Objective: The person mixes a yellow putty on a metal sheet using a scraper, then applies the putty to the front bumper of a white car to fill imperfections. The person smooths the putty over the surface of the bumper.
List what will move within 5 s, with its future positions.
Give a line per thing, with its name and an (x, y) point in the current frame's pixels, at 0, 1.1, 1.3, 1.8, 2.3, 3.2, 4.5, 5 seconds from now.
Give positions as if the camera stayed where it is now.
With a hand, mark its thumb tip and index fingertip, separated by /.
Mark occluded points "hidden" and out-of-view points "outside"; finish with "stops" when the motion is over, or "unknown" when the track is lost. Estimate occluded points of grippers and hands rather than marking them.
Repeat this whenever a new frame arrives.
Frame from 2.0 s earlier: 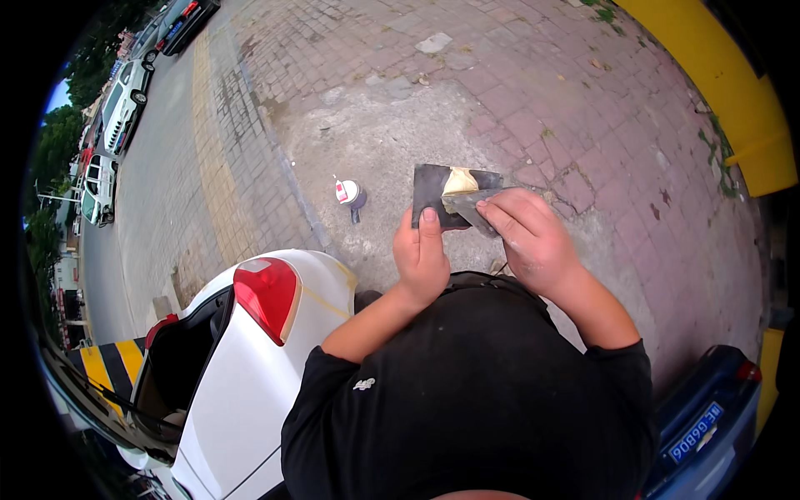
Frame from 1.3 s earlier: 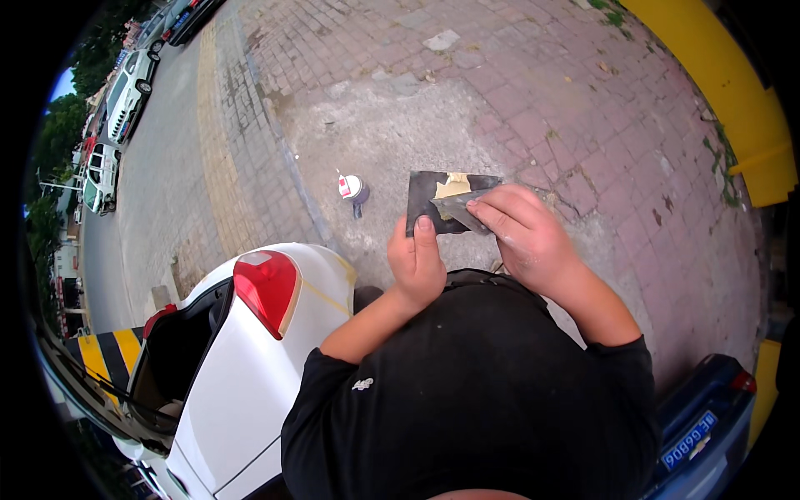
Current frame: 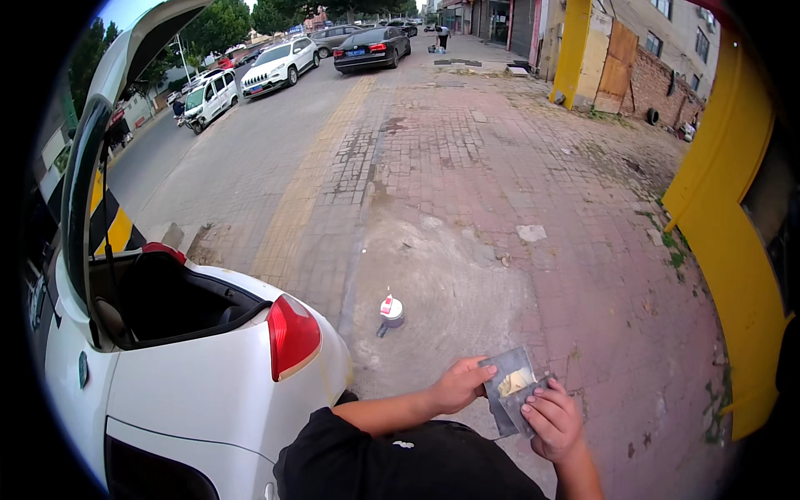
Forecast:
rectangular gray metal mixing sheet: (510, 387) (544, 350) (548, 359) (561, 376) (578, 385) (561, 364) (575, 422) (589, 422)
flat gray metal scraper: (525, 406) (584, 387) (573, 378) (584, 372) (632, 388) (590, 423) (589, 428) (595, 424)
lump of yellow putty: (514, 381) (547, 348) (556, 359) (579, 365) (636, 378) (573, 355) (586, 412) (601, 414)
left hand: (492, 366)/(507, 370) (513, 341)/(527, 342) (527, 366)/(536, 359) (558, 392)/(562, 379) (563, 360)/(578, 362) (542, 350)/(558, 344) (574, 391)/(587, 400) (584, 389)/(597, 395)
right hand: (521, 425)/(524, 409) (593, 394)/(595, 378) (581, 381)/(580, 370) (590, 374)/(589, 363) (614, 394)/(635, 375) (601, 418)/(594, 413) (584, 412)/(575, 417) (583, 385)/(573, 395)

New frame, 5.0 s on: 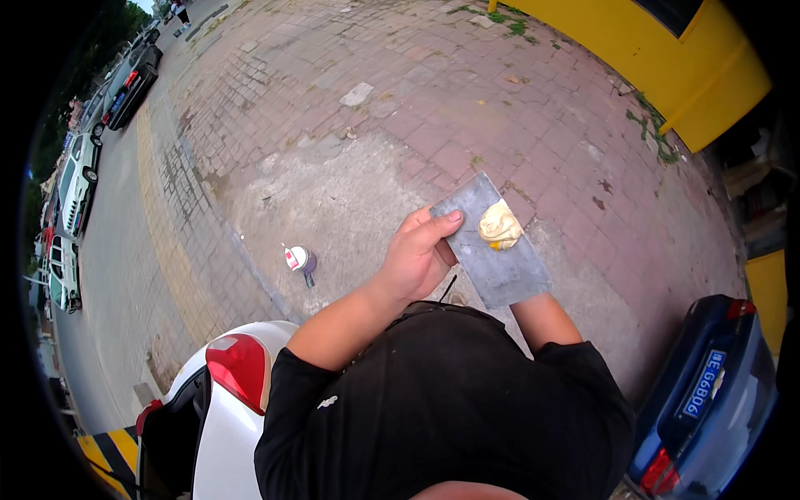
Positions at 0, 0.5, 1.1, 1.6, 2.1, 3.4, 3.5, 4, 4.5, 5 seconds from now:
rectangular gray metal mixing sheet: (491, 242) (450, 259) (429, 253) (413, 249) (413, 254) (393, 223) (387, 224) stops
flat gray metal scraper: (519, 224) (525, 214) (538, 237) (545, 251) (523, 218) (472, 206) (440, 228) (414, 237) (411, 229) (406, 224)
lump of yellow putty: (499, 225) (455, 246) (429, 239) (410, 233) (412, 240) (394, 208) (389, 209) (390, 212) (393, 207) (386, 207)
left hand: (451, 214)/(477, 207) (418, 240)/(436, 233) unknown
right hand: (467, 199)/(465, 216) (519, 208)/(513, 225) (513, 312)/(517, 325) (548, 244)/(541, 245) (531, 216)/(526, 207) (480, 214)/(474, 199) (464, 234)/(449, 219) (438, 252)/(415, 236) (439, 243)/(415, 228) (435, 239)/(410, 223)

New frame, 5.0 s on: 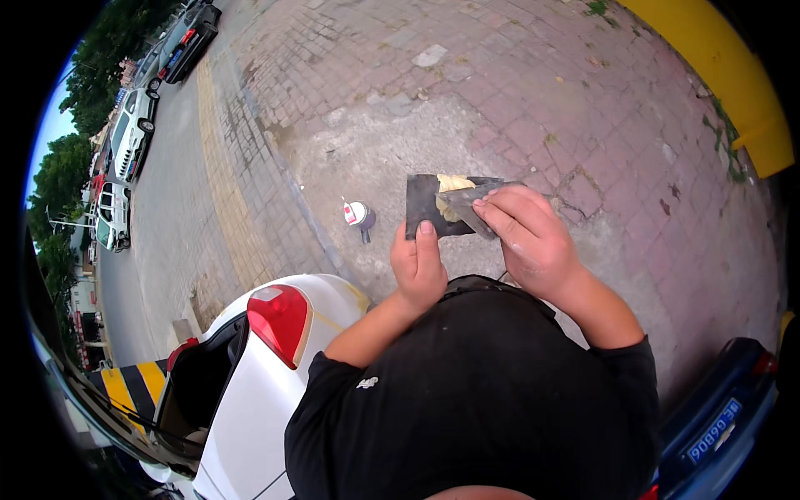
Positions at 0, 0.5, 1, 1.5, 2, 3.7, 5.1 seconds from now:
rectangular gray metal mixing sheet: (449, 206) (442, 213) (439, 218) (428, 223) (470, 304) (522, 238) (459, 203)
flat gray metal scraper: (474, 209) (467, 209) (462, 212) (465, 244) (506, 314) (587, 240) (488, 225)
lump of yellow putty: (454, 186) (445, 209) (441, 216) (436, 213) (471, 301) (560, 217) (467, 188)
left hand: (428, 229)/(438, 211) (421, 234)/(434, 221) (417, 241)/(428, 223) (400, 243)/(414, 226) (430, 267)/(470, 252) (479, 218)/(505, 198) (435, 228)/(449, 225)
right hand: (502, 230)/(478, 210) (497, 229)/(474, 209) (492, 232)/(470, 213) (484, 270)/(461, 252) (507, 328)/(502, 337) (541, 237)/(556, 190) (514, 246)/(494, 224)

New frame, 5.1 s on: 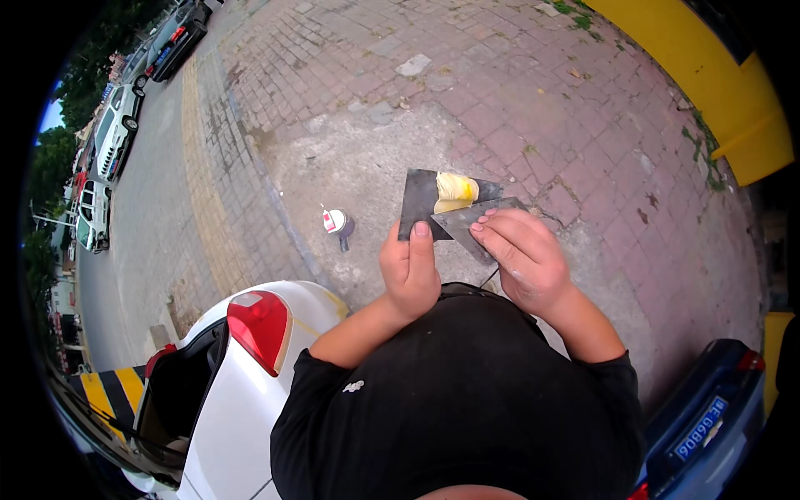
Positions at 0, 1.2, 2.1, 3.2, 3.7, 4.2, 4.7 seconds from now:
rectangular gray metal mixing sheet: (446, 206) (438, 218) (427, 219) (464, 289) (441, 220) (469, 228) (459, 212)
flat gray metal scraper: (475, 227) (461, 229) (450, 219) (507, 286) (521, 233) (508, 209) (503, 213)
lump of yellow putty: (455, 191) (447, 199) (430, 191) (461, 287) (447, 215) (485, 203) (479, 199)
left hand: (423, 231)/(435, 228) (415, 245)/(428, 235) (402, 241)/(415, 228) (419, 247)/(460, 235) (403, 243)/(412, 204) (469, 249)/(469, 210) (461, 238)/(465, 216)
right hand: (500, 248)/(481, 226) (492, 248)/(476, 225) (477, 241)/(460, 219) (501, 298)/(501, 299) (541, 230)/(534, 211) (521, 203)/(513, 192) (515, 203)/(506, 193)

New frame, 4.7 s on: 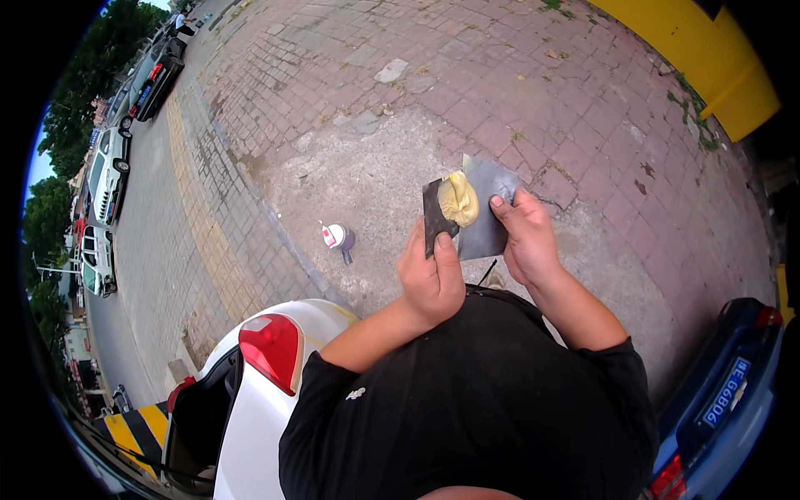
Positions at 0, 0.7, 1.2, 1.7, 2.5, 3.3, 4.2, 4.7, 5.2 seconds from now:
rectangular gray metal mixing sheet: (440, 215) (469, 220) (482, 251) (470, 244) (528, 286) (498, 224) (493, 241) (472, 213) (451, 208)
flat gray metal scraper: (486, 209) (558, 164) (553, 292) (524, 182) (558, 213) (523, 195) (551, 203) (569, 209) (474, 230)
lump of yellow putty: (459, 199) (556, 144) (519, 247) (473, 224) (542, 273) (496, 205) (493, 218) (472, 195) (454, 194)
left hand: (445, 241)/(447, 218) (435, 220)/(452, 211) (450, 233)/(479, 206) (426, 233)/(453, 209) (502, 248)/(524, 250) (469, 217)/(488, 207) (467, 223)/(491, 210) (432, 214)/(448, 197) (422, 229)/(434, 223)
right hand: (497, 198)/(487, 188) (578, 171)/(569, 148) (510, 240)/(486, 210) (520, 206)/(523, 179) (551, 201)/(530, 207) (507, 226)/(523, 192) (478, 259)/(469, 230) (564, 218)/(569, 201) (502, 250)/(479, 231)

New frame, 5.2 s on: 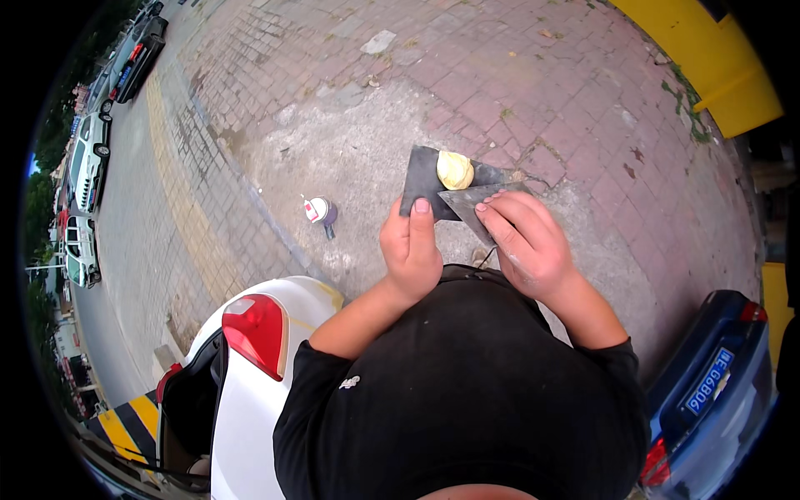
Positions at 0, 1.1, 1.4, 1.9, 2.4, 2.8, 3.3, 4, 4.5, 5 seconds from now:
rectangular gray metal mixing sheet: (451, 185) (434, 187) (427, 189) (425, 194) (423, 197) (423, 200) (421, 200) (406, 208) (460, 278) (433, 218)
flat gray metal scraper: (478, 210) (455, 204) (447, 207) (444, 209) (439, 208) (448, 195) (442, 193) (452, 239) (496, 301) (550, 205)
lump of yellow putty: (455, 170) (439, 169) (432, 173) (431, 177) (427, 179) (425, 197) (423, 197) (420, 206) (463, 274) (435, 215)
left hand: (420, 207)/(431, 200) (407, 211)/(421, 204) (403, 214)/(417, 208) (400, 220)/(418, 209) (399, 223)/(415, 215) (395, 223)/(414, 216) (393, 224)/(410, 218) (372, 218)/(396, 202) (413, 239)/(452, 229) (371, 219)/(400, 185)
right hand: (506, 231)/(485, 211) (485, 224)/(467, 202) (483, 224)/(464, 202) (484, 224)/(463, 205) (485, 223)/(461, 204) (480, 217)/(462, 197) (478, 218)/(458, 196) (475, 259)/(449, 249) (494, 314)/(491, 327) (548, 222)/(549, 197)

